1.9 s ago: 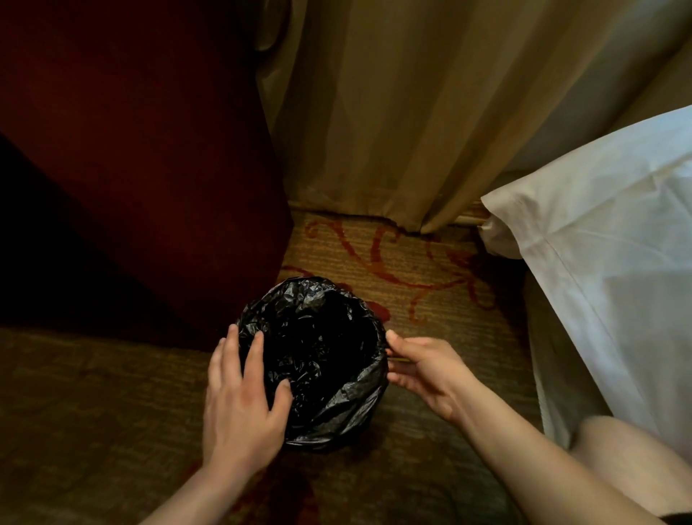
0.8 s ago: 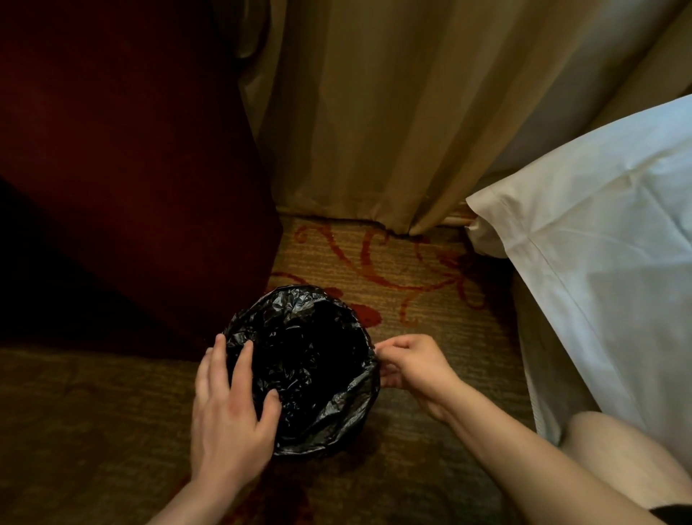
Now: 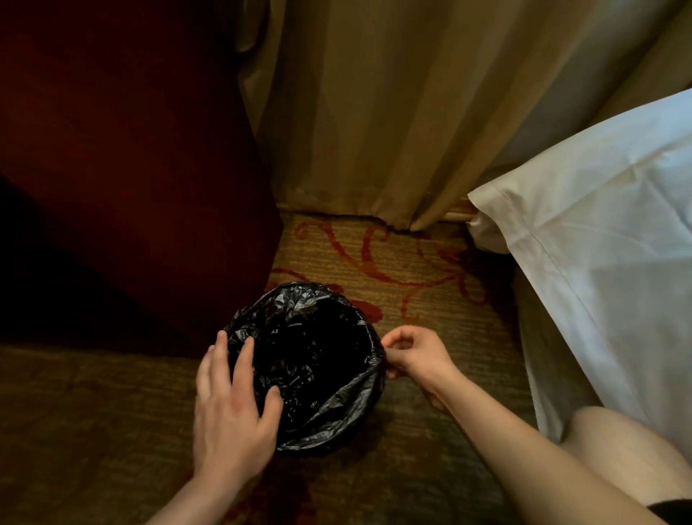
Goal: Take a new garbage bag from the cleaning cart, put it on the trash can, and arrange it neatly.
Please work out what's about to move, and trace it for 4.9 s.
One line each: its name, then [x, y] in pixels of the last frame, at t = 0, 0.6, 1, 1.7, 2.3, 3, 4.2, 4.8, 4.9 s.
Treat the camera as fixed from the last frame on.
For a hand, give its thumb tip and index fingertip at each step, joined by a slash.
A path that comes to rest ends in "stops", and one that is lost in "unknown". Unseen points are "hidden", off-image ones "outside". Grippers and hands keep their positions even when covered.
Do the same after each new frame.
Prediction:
left hand: [275, 388]/[250, 343] [275, 382]/[239, 334] [307, 355]/[290, 301] [281, 363]/[259, 319] [286, 369]/[282, 328] [295, 365]/[261, 307] unknown
right hand: [381, 356]/[381, 351] [380, 336]/[381, 329] [328, 431]/[311, 370] [317, 460]/[300, 448] [300, 454]/[293, 407] [298, 357]/[311, 299] unknown

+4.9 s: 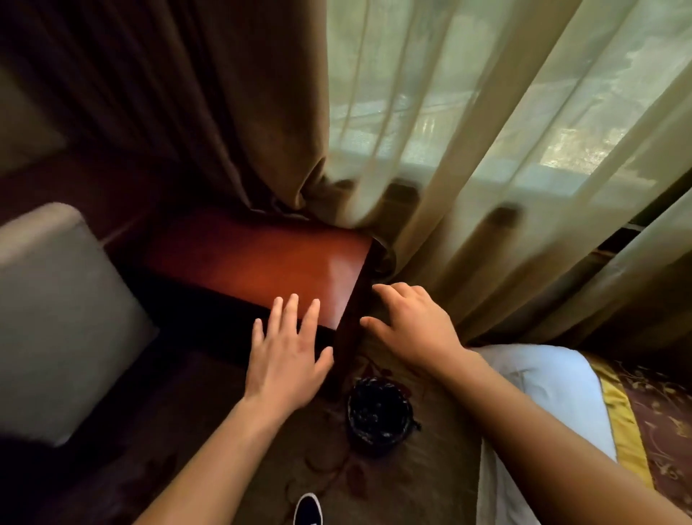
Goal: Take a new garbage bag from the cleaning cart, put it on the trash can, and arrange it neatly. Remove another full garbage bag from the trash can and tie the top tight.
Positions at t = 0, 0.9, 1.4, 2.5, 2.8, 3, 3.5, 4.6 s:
left hand: [331, 342]/[313, 292] outside unknown
right hand: [360, 315]/[373, 280] outside unknown

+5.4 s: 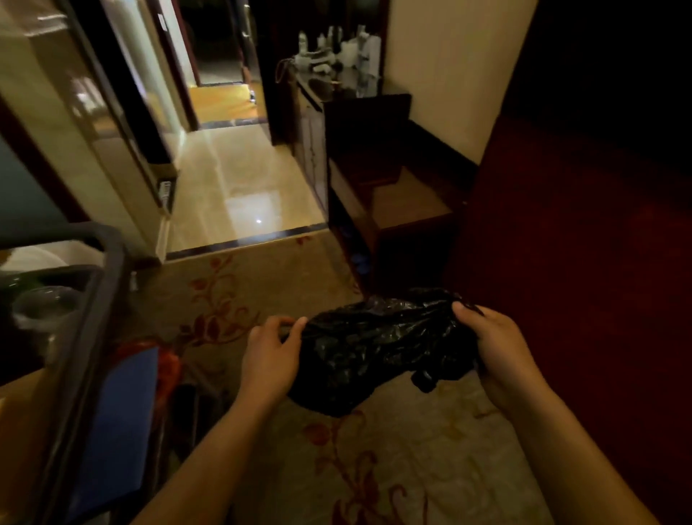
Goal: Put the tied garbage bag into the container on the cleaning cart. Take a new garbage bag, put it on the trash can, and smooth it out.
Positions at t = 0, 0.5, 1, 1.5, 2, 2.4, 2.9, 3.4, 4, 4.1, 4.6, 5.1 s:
black garbage bag: [373, 346] [484, 306] [475, 289] [453, 236] [451, 251] [481, 228] [459, 221] [436, 258] [436, 277] [435, 283] [431, 300] [431, 307]
left hand: [302, 313]/[298, 321] [457, 278]/[444, 257] [439, 269]/[451, 269] [464, 259]/[474, 235] [467, 207]/[474, 211] [462, 207]/[463, 204] [439, 207]/[446, 204] [423, 233]/[426, 235] [424, 256]/[423, 253] [424, 262]/[422, 258] [423, 278]/[421, 275] [418, 289]/[421, 283]
right hand: [453, 304]/[437, 313] [525, 272]/[508, 285] [548, 261]/[538, 284] [482, 247]/[480, 242] [492, 275]/[493, 268] [510, 234]/[515, 228] [503, 237]/[505, 241] [474, 291]/[473, 293] [471, 293]/[470, 295] [469, 299]/[469, 303] [462, 308]/[458, 310] [456, 320]/[468, 320]

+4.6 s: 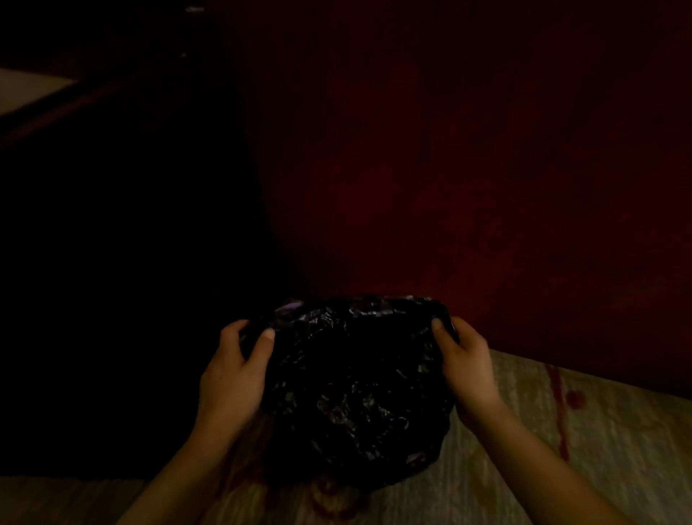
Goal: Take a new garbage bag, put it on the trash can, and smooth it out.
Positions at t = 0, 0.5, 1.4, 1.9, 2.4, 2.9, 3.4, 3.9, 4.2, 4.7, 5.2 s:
black garbage bag: [359, 384] [364, 393] [371, 401] [374, 401] [373, 395] [372, 404] [368, 397] [370, 398] [375, 405] [381, 409] [382, 405]
left hand: [266, 327]/[248, 317] [276, 364]/[267, 336] [328, 382]/[328, 332] [333, 355]/[329, 313] [334, 341]/[329, 307] [343, 351]/[340, 313] [349, 347]/[327, 311] [331, 338]/[320, 326] [337, 384]/[323, 329] [353, 429]/[335, 348] [351, 428]/[331, 349]
right hand: [433, 319]/[421, 330] [432, 357]/[444, 327] [361, 437]/[358, 430] [350, 405]/[357, 392] [366, 436]/[373, 401] [406, 357]/[414, 310] [416, 333]/[413, 318] [446, 367]/[437, 365] [445, 363]/[438, 357] [403, 477]/[397, 458] [438, 494]/[438, 500]

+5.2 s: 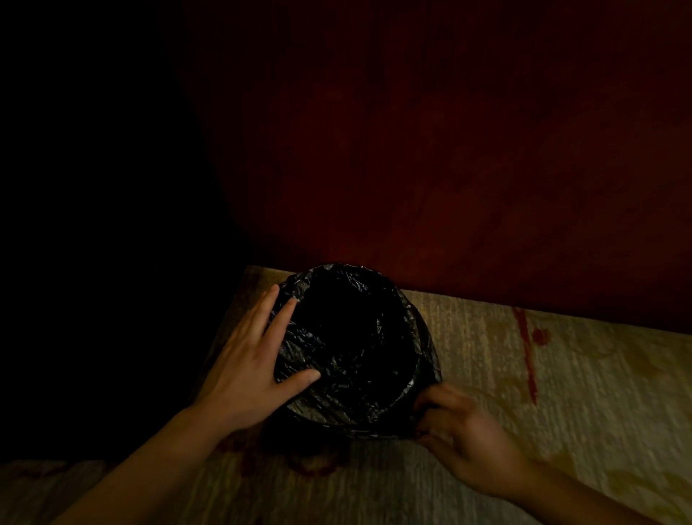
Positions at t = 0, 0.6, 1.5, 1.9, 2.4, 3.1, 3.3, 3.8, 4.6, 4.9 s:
left hand: [318, 373]/[292, 296] [322, 381]/[296, 300] [321, 374]/[296, 302] [318, 375]/[294, 304] [316, 374]/[294, 306] stops
right hand: [415, 431]/[415, 436] [425, 366]/[425, 378] [446, 373]/[442, 366] [433, 374]/[440, 381] [427, 372]/[416, 370] [422, 384]/[425, 381] [428, 392]/[422, 373] [423, 382]/[415, 366] [424, 377]/[421, 374] [438, 377]/[442, 366]

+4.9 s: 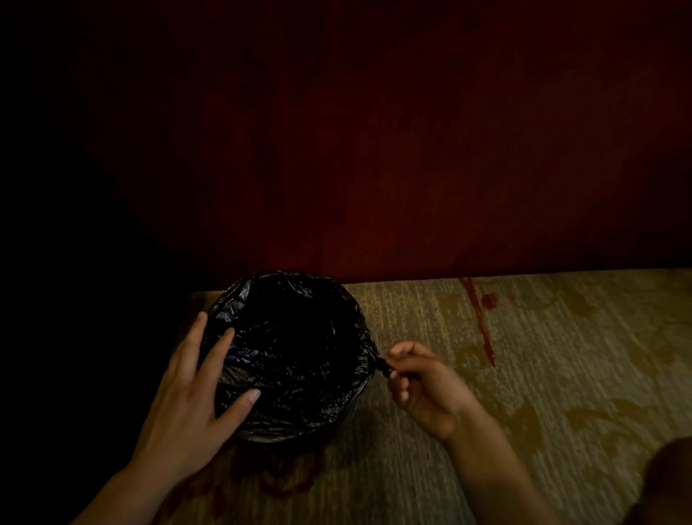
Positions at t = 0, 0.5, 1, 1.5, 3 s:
right hand: [386, 367]/[388, 355] [369, 361]/[367, 359] [369, 363]/[374, 355] [360, 376]/[354, 379] [355, 342]/[368, 297]

